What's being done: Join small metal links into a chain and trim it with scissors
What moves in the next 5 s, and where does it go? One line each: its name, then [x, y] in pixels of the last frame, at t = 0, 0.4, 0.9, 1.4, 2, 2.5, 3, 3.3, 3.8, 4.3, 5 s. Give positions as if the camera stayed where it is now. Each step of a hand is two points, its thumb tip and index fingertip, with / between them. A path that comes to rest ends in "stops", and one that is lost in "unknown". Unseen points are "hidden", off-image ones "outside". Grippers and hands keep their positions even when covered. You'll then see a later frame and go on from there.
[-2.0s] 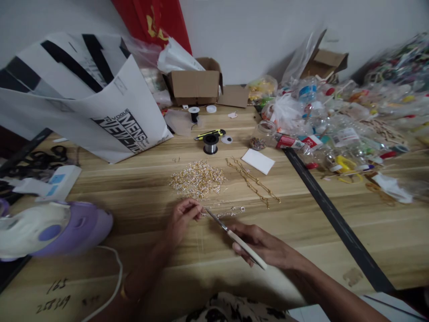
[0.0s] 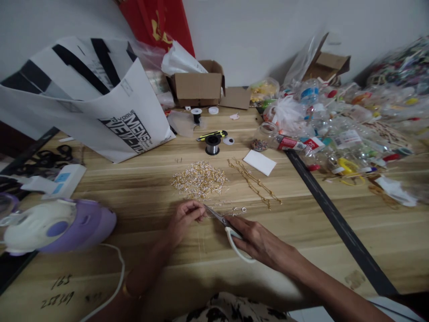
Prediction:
white-handled scissors: [229, 230] [236, 250] [229, 251] stops
thin chain with silver beads: [225, 213] [222, 214] [221, 215] [211, 214] [208, 220] [206, 221] [206, 221] [210, 221] [221, 219] [220, 219] [218, 220]
left hand: [206, 210]/[206, 213] [201, 205]/[201, 207] [200, 212]/[198, 211] [191, 213]/[190, 214] [187, 223]/[187, 228] [188, 222]/[186, 226] [197, 221]/[199, 225] [196, 220]/[197, 224] [200, 219]/[200, 224] [196, 221]/[195, 227] [187, 225]/[187, 229]
right hand: [232, 239]/[222, 226] [246, 257]/[231, 246] [242, 253]/[229, 248] [233, 212]/[226, 211] [232, 218]/[226, 214] [220, 219]/[215, 214] [214, 216]/[215, 217] [219, 213]/[219, 212] [245, 215]/[243, 214] [244, 213]/[244, 215] [245, 211]/[244, 211]

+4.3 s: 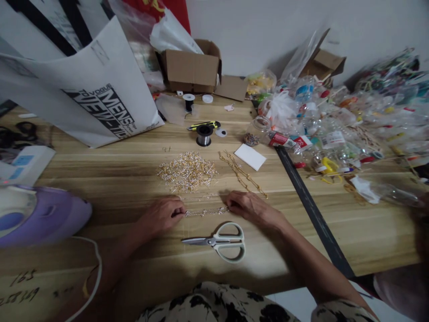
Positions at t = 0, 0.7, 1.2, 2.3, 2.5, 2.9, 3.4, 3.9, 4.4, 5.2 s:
thin chain with silver beads: [206, 212] [204, 213] [200, 214] [219, 207] [218, 208] [219, 208] [219, 208] stops
left hand: [181, 214]/[180, 219] [172, 217]/[171, 222] [166, 224]/[166, 227] [213, 209]/[212, 213] [212, 208]/[211, 213] [209, 210]/[206, 215] [208, 211]/[205, 216] [210, 210]/[208, 214] [218, 208]/[215, 212] [217, 207]/[215, 211]

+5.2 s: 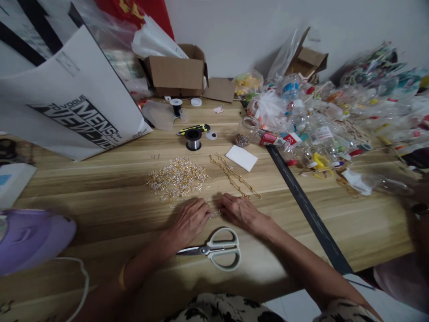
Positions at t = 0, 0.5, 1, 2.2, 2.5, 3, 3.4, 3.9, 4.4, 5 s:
left hand: [210, 214]/[207, 218] [205, 211]/[205, 215] [207, 210]/[209, 214] [212, 217]/[211, 219] [211, 219]/[211, 222] [212, 222]/[211, 225] [213, 224]/[212, 227] [214, 224]/[214, 224] [214, 224]/[217, 221] [210, 223]/[214, 222]
right hand: [223, 208]/[221, 208] [221, 207]/[220, 208] [220, 211]/[219, 212] [220, 207]/[216, 208] [221, 206]/[218, 208] [221, 207]/[218, 208] [221, 207]/[219, 209] [220, 207]/[219, 210] [220, 207]/[219, 209] [223, 234]/[220, 232]

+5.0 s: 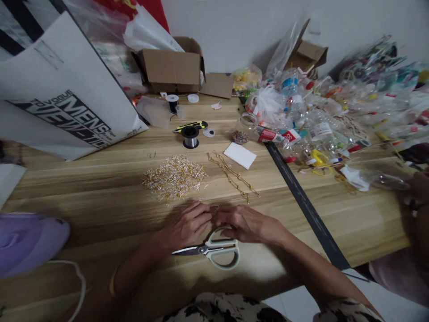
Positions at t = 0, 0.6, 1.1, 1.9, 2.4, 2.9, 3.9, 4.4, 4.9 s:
white-handled scissors: [208, 250] [211, 258] stops
thin chain with silver beads: [212, 216] [192, 224] stops
left hand: [208, 222]/[212, 222] [192, 195]/[194, 196] [196, 197]/[199, 199] [200, 198]/[198, 203] [200, 199]/[198, 203] [194, 194]/[193, 199] [193, 205]/[193, 208] [189, 198]/[187, 206] [181, 185]/[171, 199]
right hand: [221, 234]/[218, 232] [224, 250]/[217, 248] unknown

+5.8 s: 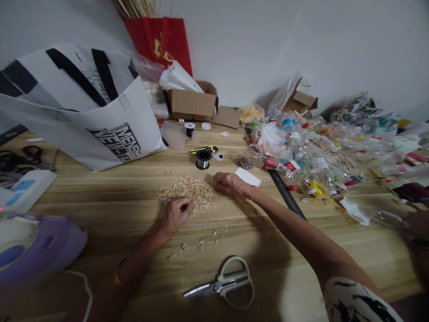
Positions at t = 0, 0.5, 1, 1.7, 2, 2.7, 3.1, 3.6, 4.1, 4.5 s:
left hand: [195, 201]/[185, 213] [199, 200]/[201, 198] [208, 214]/[209, 216] [213, 219]/[213, 223] [213, 218]/[213, 222] [215, 213]/[215, 219] [213, 215]/[213, 219] [208, 208]/[208, 212] [203, 204]/[202, 206] [206, 207]/[205, 210]
right hand: [218, 185]/[215, 186] [217, 195]/[214, 197] [217, 206]/[214, 209] [216, 223]/[212, 218] [223, 219]/[223, 223] [221, 215]/[220, 219] [221, 216]/[216, 217] [218, 206]/[217, 210] [232, 199]/[231, 204] [227, 211]/[221, 205]

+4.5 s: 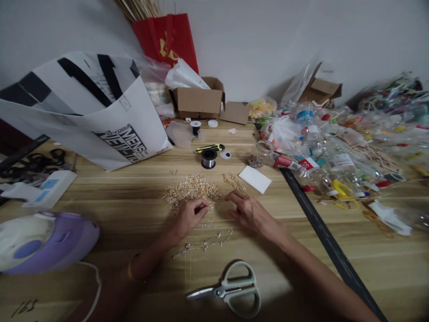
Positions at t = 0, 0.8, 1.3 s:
right hand: [232, 213]/[225, 206] [219, 216]/[216, 216] [218, 213]/[215, 216]

